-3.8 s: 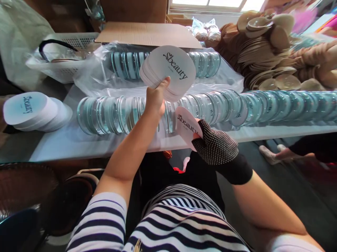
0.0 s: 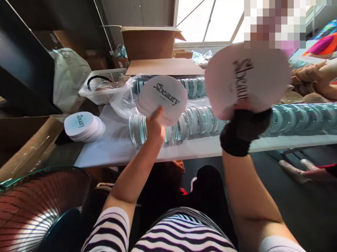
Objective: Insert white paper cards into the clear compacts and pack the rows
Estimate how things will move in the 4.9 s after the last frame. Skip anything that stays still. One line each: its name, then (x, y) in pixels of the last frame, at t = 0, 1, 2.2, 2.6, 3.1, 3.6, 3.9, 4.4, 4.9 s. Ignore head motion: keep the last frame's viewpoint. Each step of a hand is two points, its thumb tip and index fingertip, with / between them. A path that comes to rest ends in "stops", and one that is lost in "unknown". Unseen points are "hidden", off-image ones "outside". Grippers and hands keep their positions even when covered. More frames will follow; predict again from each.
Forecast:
thin stack of white Sbeauty cards: (163, 99) (172, 96) (172, 97) (171, 95) (159, 98) (157, 95) (157, 96) stops
white Sbeauty paper card: (246, 78) (186, 130) hidden hidden hidden hidden hidden hidden hidden
white Sbeauty paper card: hidden hidden hidden hidden (181, 91) (185, 142) (176, 131) (168, 122) hidden
left hand: (164, 106)/(158, 101) (172, 97)/(167, 92) (171, 97)/(166, 91) (173, 96)/(166, 92) (172, 104)/(168, 99) (156, 98)/(152, 93) (155, 98)/(152, 93) (152, 97)/(151, 94) (152, 98)/(151, 94)
right hand: (231, 104)/(236, 97) (192, 127)/(194, 126) (181, 132)/(180, 126) (194, 108)/(194, 108) (191, 106)/(196, 94) (191, 151)/(190, 143) (179, 136)/(181, 132) (174, 125)/(174, 124) (169, 134)/(167, 134)

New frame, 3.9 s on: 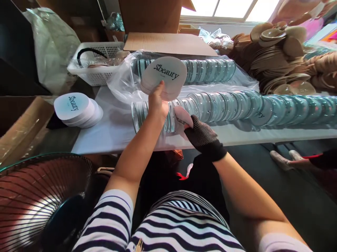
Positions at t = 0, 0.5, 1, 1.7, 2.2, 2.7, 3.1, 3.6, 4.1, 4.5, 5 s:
thin stack of white Sbeauty cards: (164, 77) (161, 78) (162, 79) (150, 87) (140, 77) (142, 77) (139, 78) (132, 79) (132, 77) (131, 79) (118, 74)
white Sbeauty paper card: (183, 120) (175, 109) hidden hidden hidden hidden hidden hidden hidden hidden hidden
white Sbeauty paper card: hidden hidden hidden (175, 78) (173, 128) (164, 118) (162, 121) hidden hidden hidden hidden
white Sbeauty paper card: hidden hidden hidden hidden hidden hidden hidden hidden hidden (138, 75) (169, 121)
left hand: (162, 80)/(158, 73) (159, 78)/(157, 74) (158, 79)/(157, 74) (168, 92)/(162, 87) (141, 78)/(136, 71) (143, 81)/(137, 73) (136, 78)/(132, 72) (128, 79)/(131, 77) (132, 80)/(128, 73) (139, 88)/(134, 85) (119, 82)/(114, 77)
right hand: (187, 125)/(188, 121) (181, 113)/(181, 112) (176, 122)/(173, 122) (189, 92)/(191, 81) (179, 133)/(180, 121) (170, 117)/(170, 114) (165, 122)/(166, 122) (162, 123)/(159, 122) (158, 115)/(158, 122) (161, 89)/(164, 66) (174, 126)/(179, 112)

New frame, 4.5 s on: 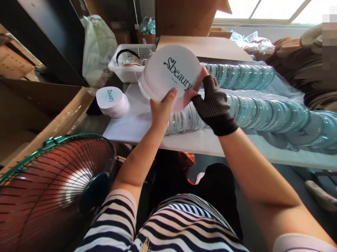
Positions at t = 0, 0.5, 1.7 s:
thin stack of white Sbeauty cards: (168, 78) (154, 74) (159, 81)
white Sbeauty paper card: (175, 76) (197, 123) (170, 125)
left hand: (174, 88)/(169, 84) (154, 81)/(151, 76) (155, 80)/(154, 77)
right hand: (195, 91)/(202, 69) (204, 128)/(209, 116) (173, 128)/(172, 129)

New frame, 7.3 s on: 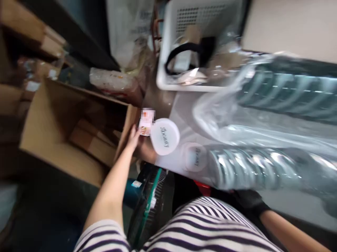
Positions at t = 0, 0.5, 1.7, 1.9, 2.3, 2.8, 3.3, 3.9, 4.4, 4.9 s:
row of clear compacts: (295, 169) (295, 169) (295, 176) (293, 177) (283, 172) (294, 184) (286, 183) (281, 178) (289, 182) (293, 183)
left hand: (138, 130)/(135, 124) (259, 176)/(277, 159) (277, 185)/(282, 165) (310, 196)/(318, 174) outside outside (216, 153)/(201, 146) (212, 154)/(200, 147) (215, 153)/(203, 147) (215, 153)/(204, 146)
right hand: (224, 184)/(226, 186) (251, 196)/(247, 195) outside outside outside outside outside outside outside outside

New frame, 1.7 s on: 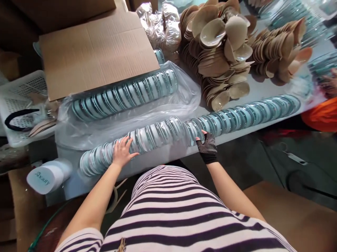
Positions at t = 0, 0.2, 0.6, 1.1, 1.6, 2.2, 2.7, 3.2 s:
row of clear compacts: (137, 142) (135, 143) (135, 143) (147, 145) (137, 148) (139, 146) (141, 146) (144, 145)
left hand: (137, 152)/(131, 139) (146, 148)/(140, 134) (172, 144)/(174, 129) (167, 148)/(169, 136) (87, 160)/(78, 161) (88, 162)/(86, 161) stops
right hand: (197, 136)/(202, 130) (189, 140)/(198, 131) (189, 138)/(191, 129) (187, 137)/(190, 125) (186, 135)/(192, 126) (180, 136)/(187, 128) (175, 138)/(182, 126) (159, 145)/(159, 134)

